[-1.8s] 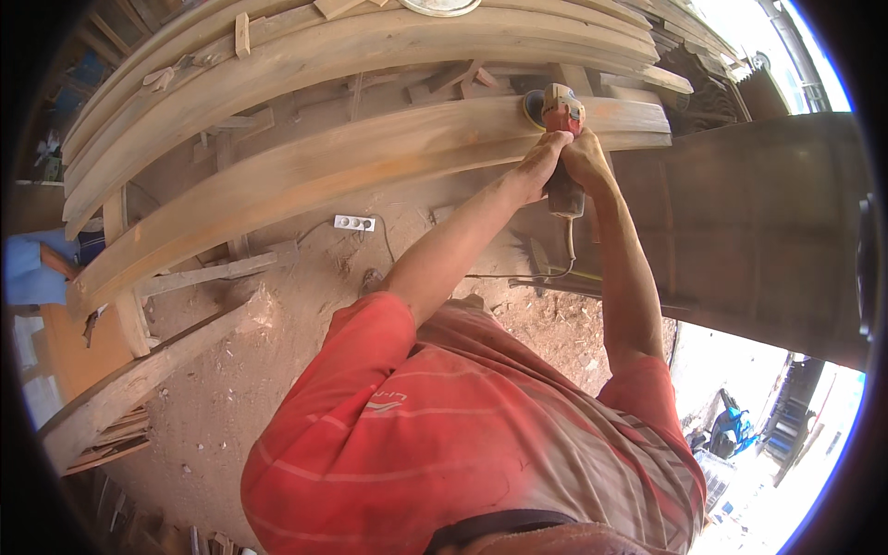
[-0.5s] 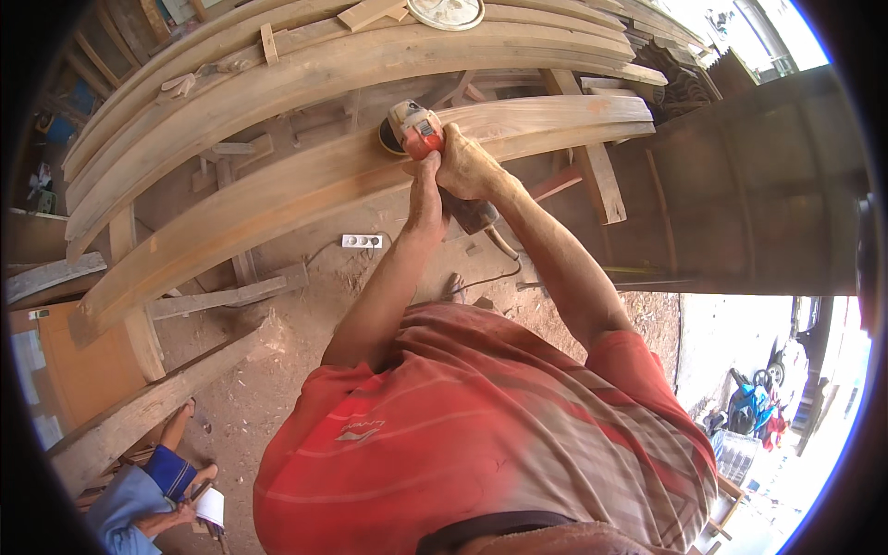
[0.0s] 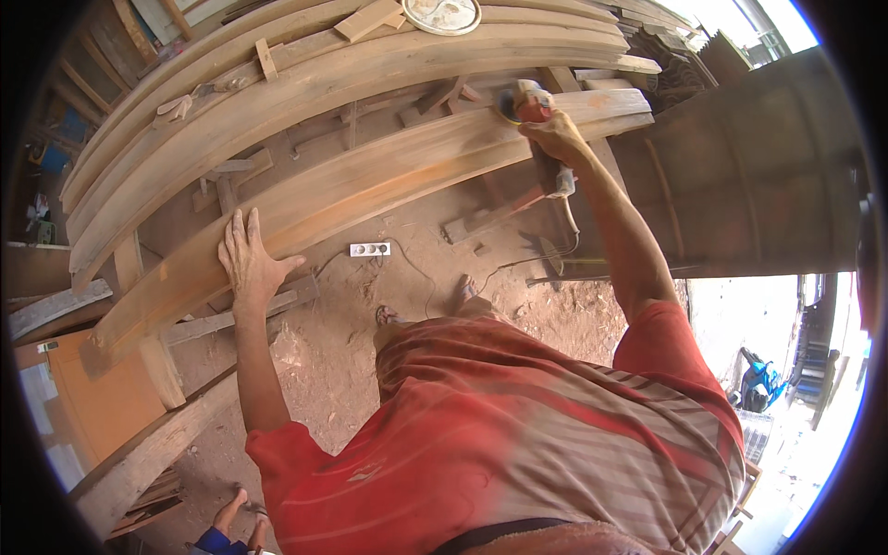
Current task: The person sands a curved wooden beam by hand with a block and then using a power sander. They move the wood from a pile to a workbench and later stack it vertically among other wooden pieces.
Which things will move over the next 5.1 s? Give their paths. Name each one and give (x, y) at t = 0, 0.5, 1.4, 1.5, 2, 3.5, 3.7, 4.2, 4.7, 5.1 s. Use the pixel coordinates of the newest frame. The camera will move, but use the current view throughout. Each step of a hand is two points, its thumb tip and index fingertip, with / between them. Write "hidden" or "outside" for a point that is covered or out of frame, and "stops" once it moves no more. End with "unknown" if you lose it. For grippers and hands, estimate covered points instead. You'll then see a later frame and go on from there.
red and black angle grinder with sanding disc: (544, 133) (566, 131) (572, 141) (555, 146) (557, 130) (550, 150) (597, 135) (621, 116) (591, 116) (597, 118)
left hand: (295, 259)/(250, 207) (300, 250)/(260, 191) (299, 250)/(256, 194) (298, 250)/(255, 194) (300, 247)/(259, 191) (289, 228)/(251, 194) (277, 192)/(246, 190) (272, 183)/(248, 194) (269, 196)/(249, 199) (274, 186)/(257, 188)
right hand: (515, 130)/(525, 116) (541, 124)/(550, 129) (553, 132)/(562, 129) (535, 138)/(544, 126) (533, 126)/(543, 126) (531, 148)/(542, 142) (585, 128)/(590, 129) (610, 110)/(616, 116) (583, 111)/(589, 110) (582, 111)/(584, 111)

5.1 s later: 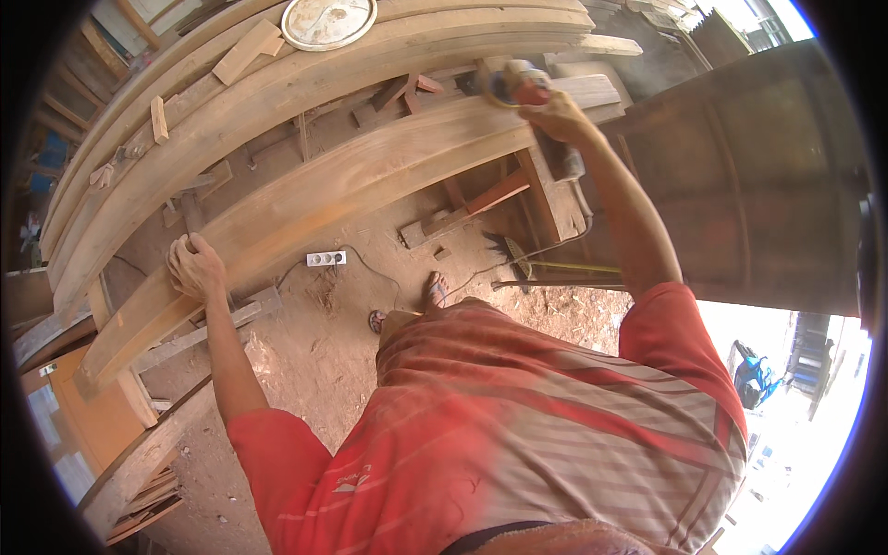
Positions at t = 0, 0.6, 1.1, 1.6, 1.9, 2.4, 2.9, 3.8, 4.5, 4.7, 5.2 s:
red and black angle grinder with sanding disc: (544, 118) (532, 123) (449, 153) (562, 118) (604, 116) (626, 98) (634, 106) (613, 118) (624, 123) (585, 140) (613, 117)
left hand: (192, 235)/(181, 236) (192, 235)/(184, 233) (194, 235)/(183, 234) (186, 240)/(176, 242) (181, 249)/(175, 250) (179, 253)/(172, 254) (180, 251)/(174, 251) (179, 249)/(172, 250) (183, 243)/(175, 244) stops
right hand: (522, 112)/(529, 108) (507, 117)/(520, 115) (424, 160)/(441, 136) (553, 116)/(562, 117) (584, 106)/(591, 104) (611, 88)/(616, 96) (621, 104)/(624, 110) (601, 114)/(604, 115) (612, 120)/(613, 123) (573, 132)/(579, 129) (592, 108)/(597, 116)

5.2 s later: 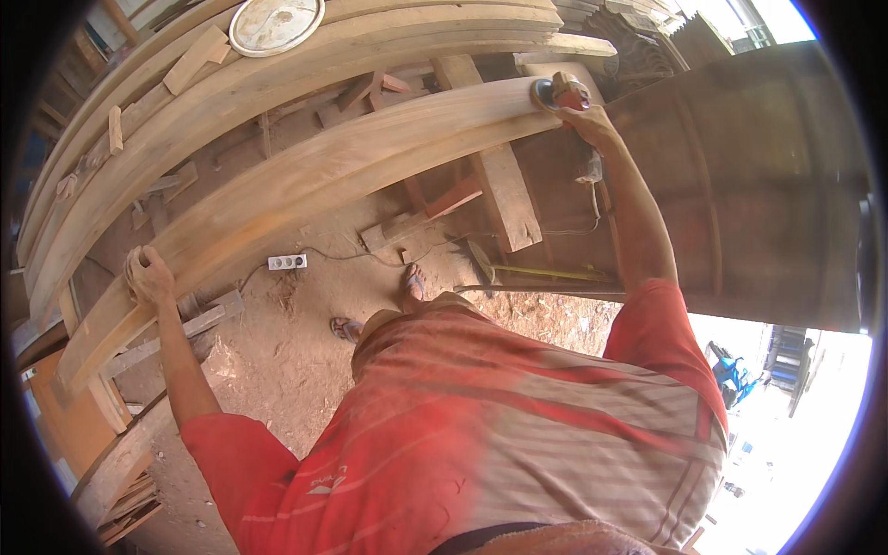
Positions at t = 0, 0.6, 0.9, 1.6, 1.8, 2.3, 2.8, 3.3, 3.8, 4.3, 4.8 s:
red and black angle grinder with sanding disc: (579, 122) (552, 125) (529, 127) (547, 116) (474, 134) (539, 146) (463, 164) (355, 169) (256, 184) (325, 153) (365, 168)
left hand: (144, 246)/(136, 247) (147, 242)/(139, 242) (144, 247)/(137, 247) (143, 251)/(136, 250) (146, 242)/(139, 238) (150, 241)/(142, 238) (154, 254)/(136, 251) (343, 428)/(337, 434) (288, 435)/(291, 437) (340, 433)/(349, 438) (242, 415)/(240, 414)
right hand: (556, 113)/(562, 121) (528, 121)/(536, 117) (510, 124)/(522, 118) (525, 108)/(535, 112) (450, 137)/(465, 122) (514, 142)/(525, 135) (437, 169)/(439, 150) (365, 123)/(370, 114) (234, 203)/(239, 184) (254, 203)/(260, 179) (327, 173)/(347, 146)

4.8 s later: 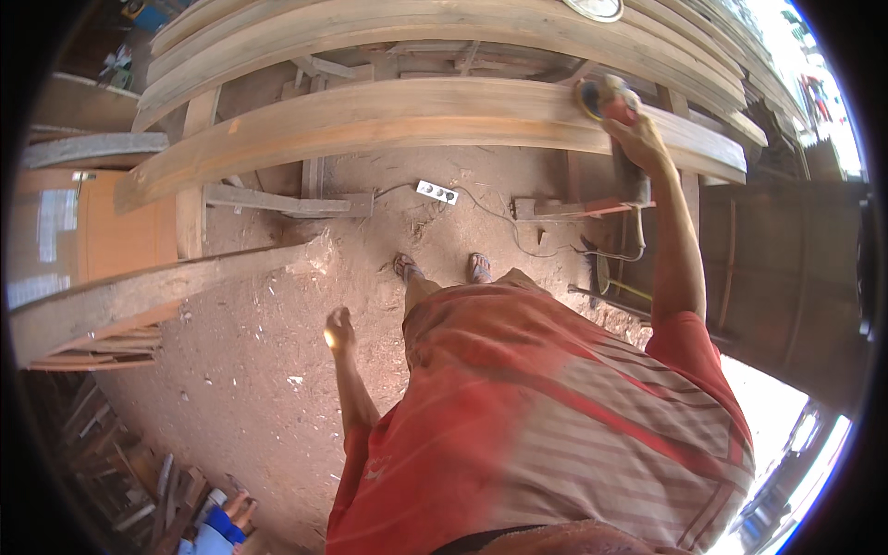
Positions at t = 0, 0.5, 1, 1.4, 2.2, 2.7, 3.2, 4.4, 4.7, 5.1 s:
red and black angle grinder with sanding disc: (626, 136) (509, 121) (696, 172) (555, 142) (532, 156) (618, 164) (567, 130) (455, 117) (282, 146) (333, 138)
left hand: (341, 311)/(335, 310) (251, 154)/(263, 158) (254, 153)/(267, 146) (267, 148)/(281, 144) (275, 151)/(294, 147) (266, 155)/(285, 152) (261, 153)/(277, 153) (292, 160)/(317, 168) (261, 149)/(301, 145) (314, 127)/(353, 116)
right hand: (603, 123)/(611, 114) (489, 117)/(514, 101) (685, 151)/(691, 158) (532, 129)/(545, 133) (508, 144)/(532, 133) (597, 149)/(612, 160) (551, 119)/(574, 116) (429, 106)/(456, 114) (266, 149)/(304, 122) (302, 138)/(334, 119)

